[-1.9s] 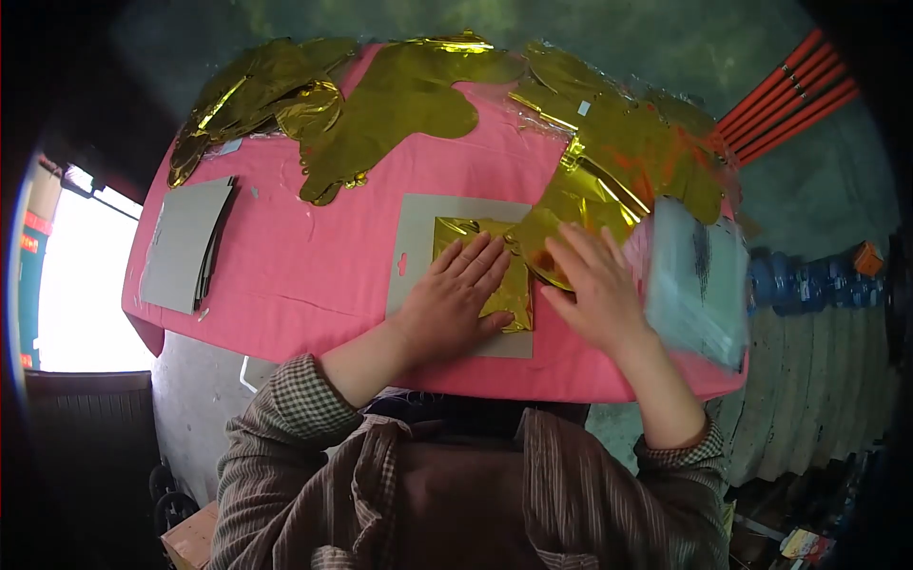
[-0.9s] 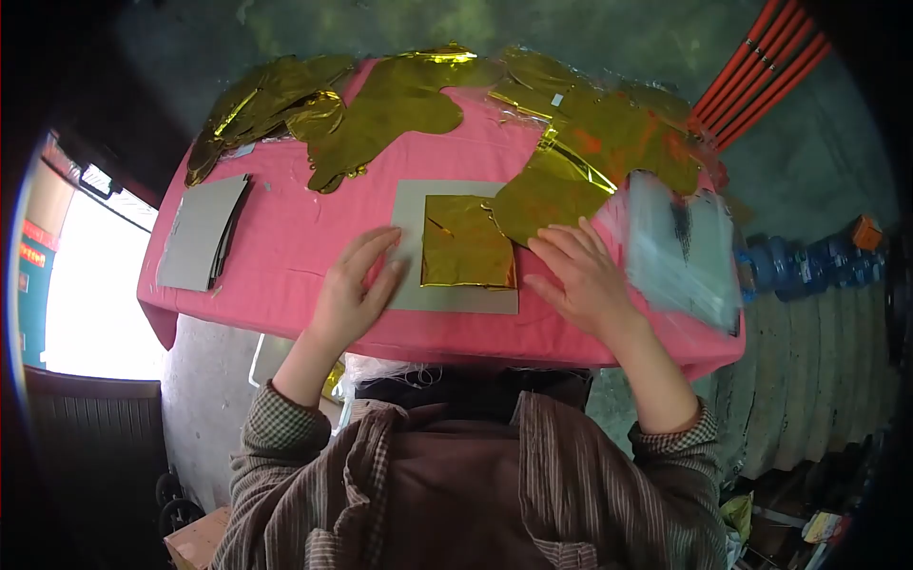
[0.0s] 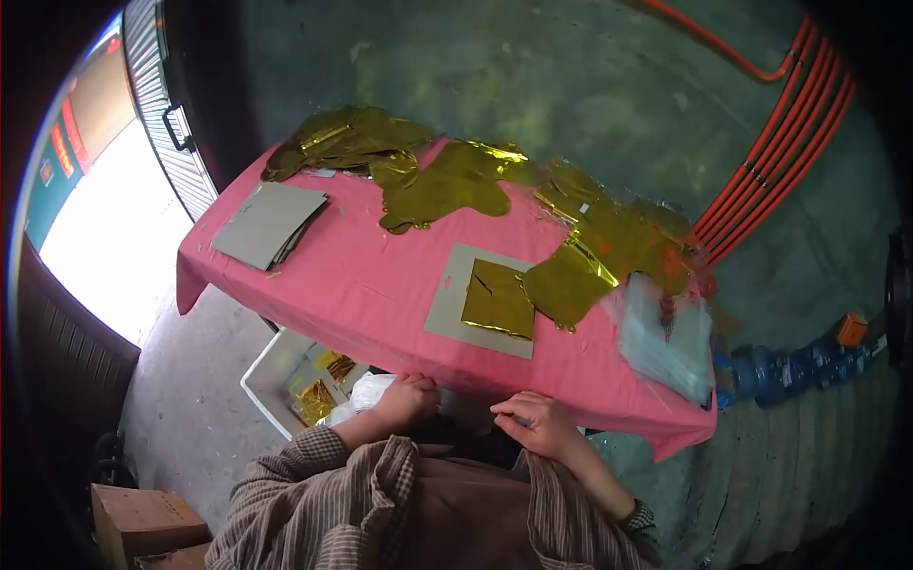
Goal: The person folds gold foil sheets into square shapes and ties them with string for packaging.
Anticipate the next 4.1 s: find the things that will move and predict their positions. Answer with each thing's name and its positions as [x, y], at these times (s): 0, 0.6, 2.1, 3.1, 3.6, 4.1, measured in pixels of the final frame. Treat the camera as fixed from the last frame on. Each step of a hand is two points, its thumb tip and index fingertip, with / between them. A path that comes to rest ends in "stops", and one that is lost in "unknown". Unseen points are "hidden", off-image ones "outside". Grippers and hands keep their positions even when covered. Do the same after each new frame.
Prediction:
white string: hidden hidden [428, 250] [485, 281] [525, 224] [554, 232]
bundle of white strings: [374, 390] [419, 403] [444, 381] stops
left hand: [431, 410]/[433, 402] [430, 389]/[426, 391] [386, 188]/[405, 189] [482, 281]/[500, 246] [529, 227]/[529, 244] [552, 213]/[550, 235]
right hand: [500, 421]/[499, 408] [445, 405]/[445, 394] [439, 293]/[434, 302] [499, 277]/[496, 294] [533, 221]/[520, 221] [559, 244]/[547, 248]

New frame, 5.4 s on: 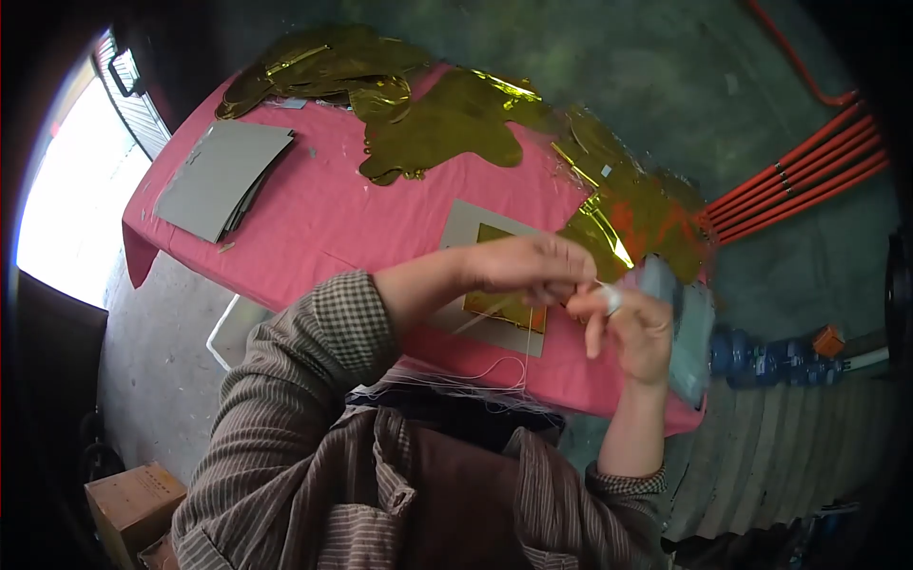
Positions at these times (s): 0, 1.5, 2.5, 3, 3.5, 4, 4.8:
white string: [609, 296] [598, 289] [596, 258] [588, 257] [592, 265] [587, 255] [370, 236]
left hand: [591, 273]/[580, 296] [590, 259]/[587, 278] [582, 260]/[589, 269] [585, 271]/[589, 272] [582, 264]/[583, 271] [582, 253]/[579, 259] [554, 229]/[562, 231]
right hand: [606, 300]/[586, 303] [602, 296]/[583, 290] [602, 266]/[585, 249] [590, 274]/[575, 255] [599, 272]/[590, 265] [595, 262]/[594, 255] [525, 357]/[525, 345]

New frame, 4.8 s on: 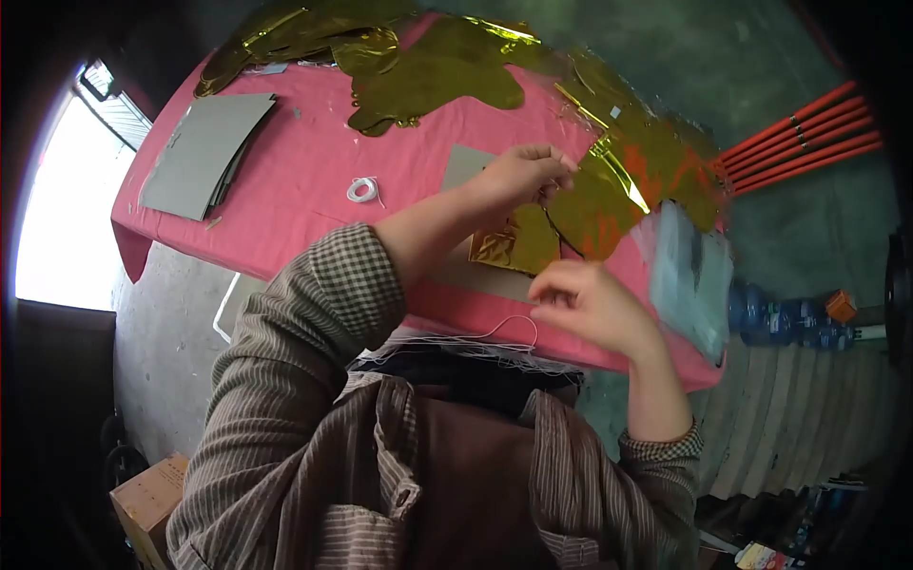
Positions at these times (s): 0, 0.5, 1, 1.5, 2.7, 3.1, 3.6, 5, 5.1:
white string: [544, 235] [559, 244] [597, 196] [589, 208] [603, 197] [602, 222] [629, 205] [592, 219] [603, 223]
left hand: [564, 169]/[573, 172] [578, 185]/[585, 200] [582, 182]/[583, 200] [583, 198]/[577, 210] [596, 206]/[594, 225] [599, 200]/[595, 222] [606, 220]/[600, 241] [597, 184]/[591, 210] [598, 195]/[590, 219]
right hand: [540, 311]/[539, 297] [548, 287]/[551, 284] [624, 201]/[628, 204] [604, 214]/[592, 223] [628, 181]/[608, 180] [611, 216]/[597, 215] [636, 206]/[615, 207] [602, 223]/[586, 223] [613, 224]/[591, 226]

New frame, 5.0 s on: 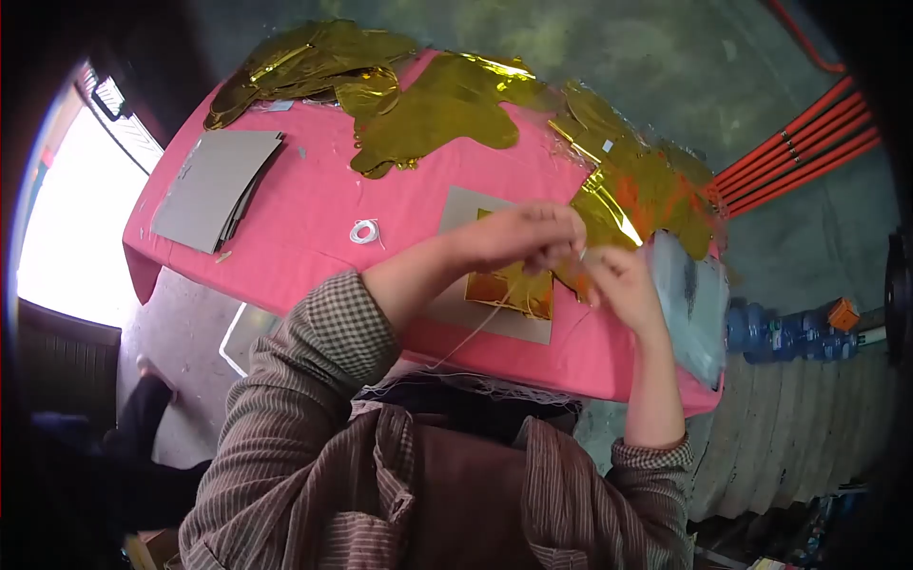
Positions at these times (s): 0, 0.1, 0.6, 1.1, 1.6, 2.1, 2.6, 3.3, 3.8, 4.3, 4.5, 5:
white string: [582, 256] [592, 261] [581, 252] [577, 252] [592, 235] [585, 224] [423, 182] [374, 187] stops
white string: hidden hidden hidden hidden hidden hidden hidden hidden hidden hidden [458, 388] [532, 292]
bundle of white strings: [456, 380] [456, 380] [456, 380] [456, 380] [456, 380] [456, 380] [456, 380] [456, 380] [456, 380] [407, 392] [421, 385] [464, 376]
left hand: [581, 226]/[576, 251] [583, 236]/[576, 259] [578, 225]/[572, 249] [577, 241]/[571, 254] [583, 238]/[584, 243] [573, 226]/[576, 223] [552, 239]/[562, 213] [553, 216]/[559, 218] [552, 221]/[559, 224] [554, 222]/[562, 226] [554, 226]/[562, 229] [558, 250]/[554, 261]
right hand: [590, 261]/[575, 261] [598, 263]/[577, 266] [585, 258]/[570, 257] [585, 256]/[571, 265] [613, 231]/[593, 239] [605, 222]/[593, 217] [464, 184]/[454, 166] [502, 419]/[487, 411] [439, 388]/[428, 356] [445, 405]/[446, 405] [471, 392]/[476, 389] [538, 286]/[541, 292]

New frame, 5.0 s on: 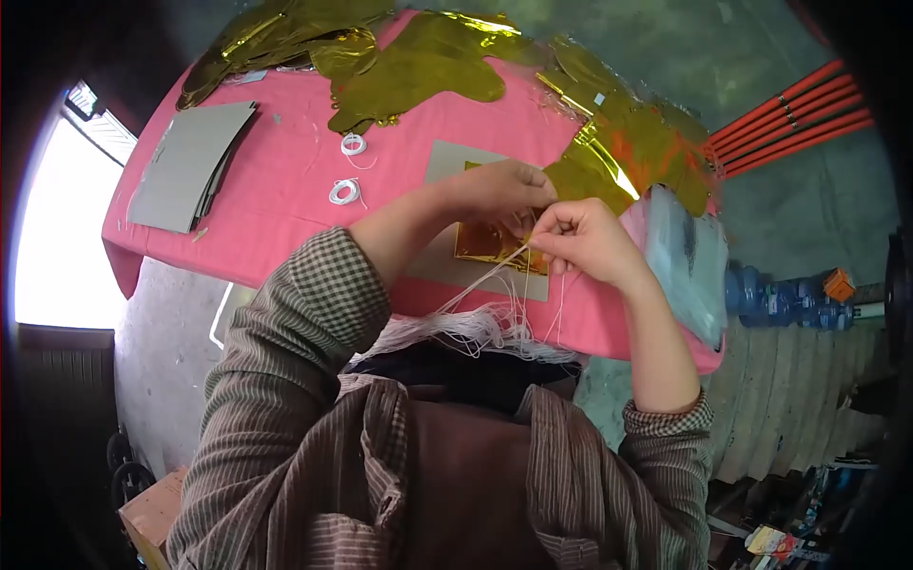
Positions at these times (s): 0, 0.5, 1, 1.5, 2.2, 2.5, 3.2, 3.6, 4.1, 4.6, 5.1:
white string: [528, 245] [551, 186] [561, 199] [563, 201] [560, 197] [563, 195] [579, 203] [600, 151] [590, 170] [568, 179] [580, 170]
left hand: [554, 200]/[550, 213] [560, 229]/[562, 235] [559, 184]/[562, 191] [561, 192]/[561, 185] [564, 195]/[569, 186] [563, 194]/[573, 183] [552, 227]/[561, 226] [572, 174]/[587, 181] [560, 156]/[562, 174] [558, 167]/[556, 183] [572, 184]/[569, 206]
right hand: [534, 238]/[537, 245] [556, 179]/[554, 183] [570, 238]/[574, 239] [576, 216]/[574, 229] [573, 214]/[572, 217] [570, 211]/[572, 213] [598, 195]/[597, 197] [622, 149]/[620, 151] [627, 176]/[623, 174] [565, 196]/[552, 193] [603, 156]/[589, 150]

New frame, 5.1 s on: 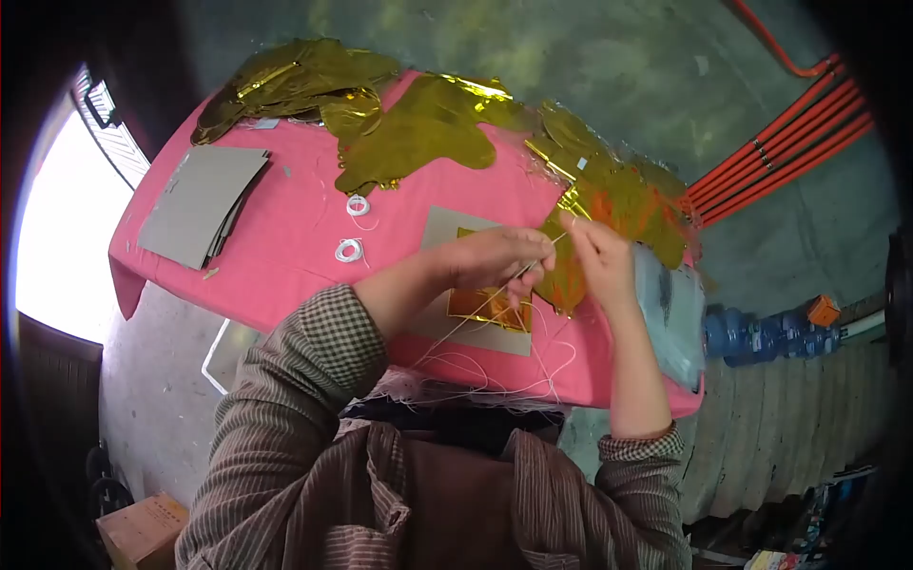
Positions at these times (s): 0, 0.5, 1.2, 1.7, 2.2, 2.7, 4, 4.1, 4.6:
white string: [559, 238] [551, 251] [559, 268] [567, 238] [567, 259] [553, 261] [553, 256] [550, 257] [566, 239]
left hand: [551, 251]/[549, 271] [543, 217]/[544, 240] [554, 244]/[553, 264] [552, 238]/[554, 255] [551, 240]/[550, 260] [542, 221]/[546, 240] [548, 246]/[544, 263] [548, 239]/[548, 255] [554, 253]/[558, 267]
right hand: [581, 224]/[569, 219] [567, 254]/[552, 257] [564, 273]/[545, 281] [572, 242]/[558, 243] [568, 264]/[545, 262] [558, 266]/[542, 271] [559, 260]/[544, 252] [554, 265]/[539, 262] [565, 251]/[556, 239]

